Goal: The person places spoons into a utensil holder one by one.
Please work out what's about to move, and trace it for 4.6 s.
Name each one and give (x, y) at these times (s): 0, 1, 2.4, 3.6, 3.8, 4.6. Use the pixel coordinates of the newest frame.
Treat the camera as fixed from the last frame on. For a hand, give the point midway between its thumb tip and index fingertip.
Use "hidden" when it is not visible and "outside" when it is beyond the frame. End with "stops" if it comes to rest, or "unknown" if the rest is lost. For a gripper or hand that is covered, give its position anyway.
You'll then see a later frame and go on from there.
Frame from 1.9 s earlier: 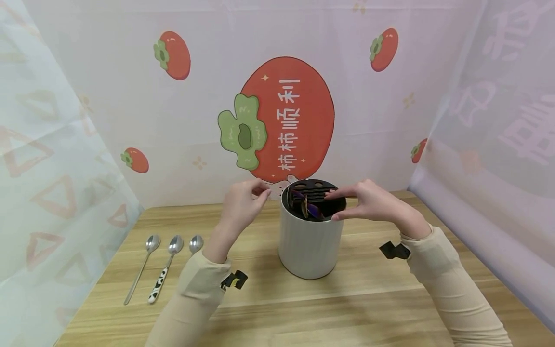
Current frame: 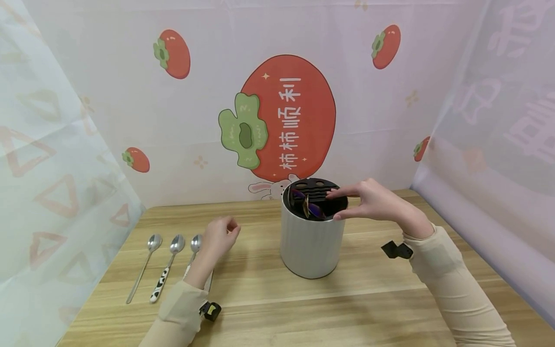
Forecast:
slim steel spoon: (210, 280) (210, 280) (213, 264) stops
left hand: (238, 230) (221, 246) (214, 258) stops

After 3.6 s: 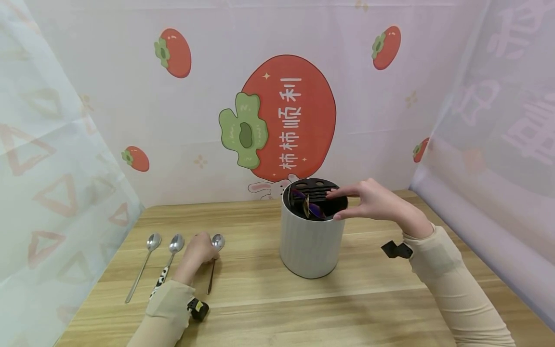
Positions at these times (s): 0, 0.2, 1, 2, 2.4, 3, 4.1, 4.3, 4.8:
slim steel spoon: (214, 263) (214, 262) (214, 262) (218, 252) (220, 244) (227, 231) (239, 212) (243, 208) (252, 201)
left hand: (214, 258) (214, 258) (214, 258) (219, 245) (223, 236) (228, 225) (240, 207) (244, 202) (253, 195)

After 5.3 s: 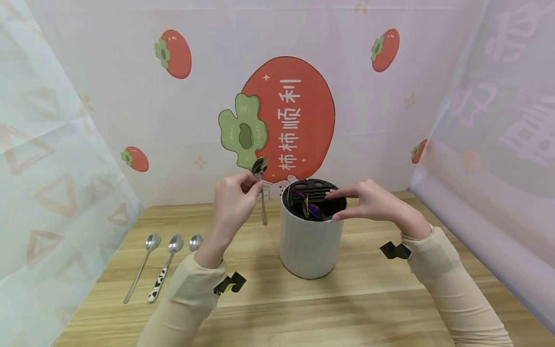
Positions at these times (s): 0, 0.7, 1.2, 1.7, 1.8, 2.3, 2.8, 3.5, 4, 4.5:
slim steel spoon: (262, 192) (271, 179) (277, 178) (282, 178) (282, 179) (286, 181) (288, 184) (288, 187) (289, 190) hidden
left hand: (262, 186) (269, 173) (275, 173) (280, 172) (281, 172) (286, 173) (289, 177) (289, 184) (288, 190) (282, 198)

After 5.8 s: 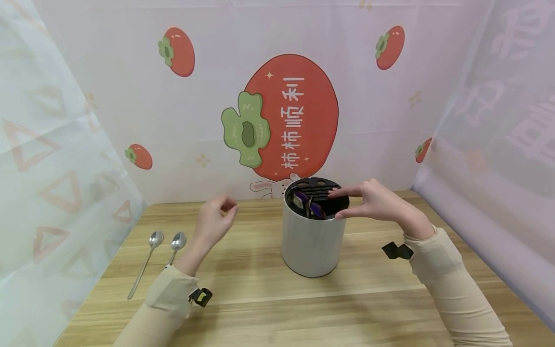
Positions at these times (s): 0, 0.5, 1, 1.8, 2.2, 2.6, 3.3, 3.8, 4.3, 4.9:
left hand: (236, 208) (221, 215) (210, 221) (200, 238) (196, 246) (192, 252) stops

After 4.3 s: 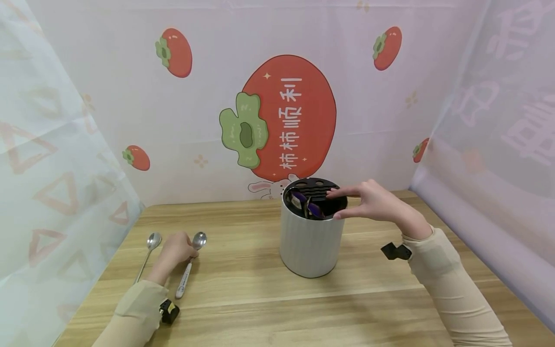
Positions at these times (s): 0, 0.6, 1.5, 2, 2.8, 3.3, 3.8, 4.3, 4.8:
white-handled spoon: (190, 263) (191, 263) (193, 263) (197, 260) (207, 252) (215, 244) (222, 240) (230, 234) (239, 226)
left hand: (192, 259) (193, 257) (194, 256) (199, 252) (211, 241) (218, 235) (225, 230) (234, 224) (241, 216)

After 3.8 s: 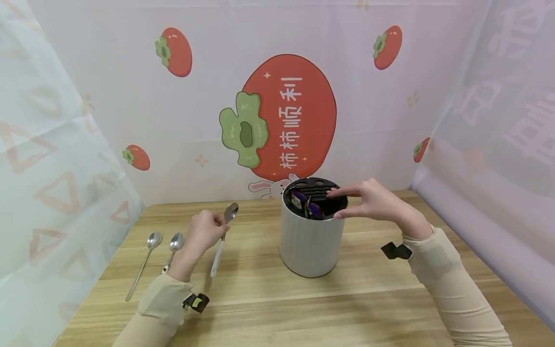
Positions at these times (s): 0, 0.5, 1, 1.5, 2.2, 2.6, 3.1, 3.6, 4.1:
white-handled spoon: (222, 240) (230, 234) (239, 225) (244, 217) (253, 207) (258, 199) (265, 189) (271, 182) (273, 176)
left hand: (226, 230) (234, 223) (241, 215) (247, 207) (255, 196) (259, 189) (265, 181) (269, 172) (270, 167)

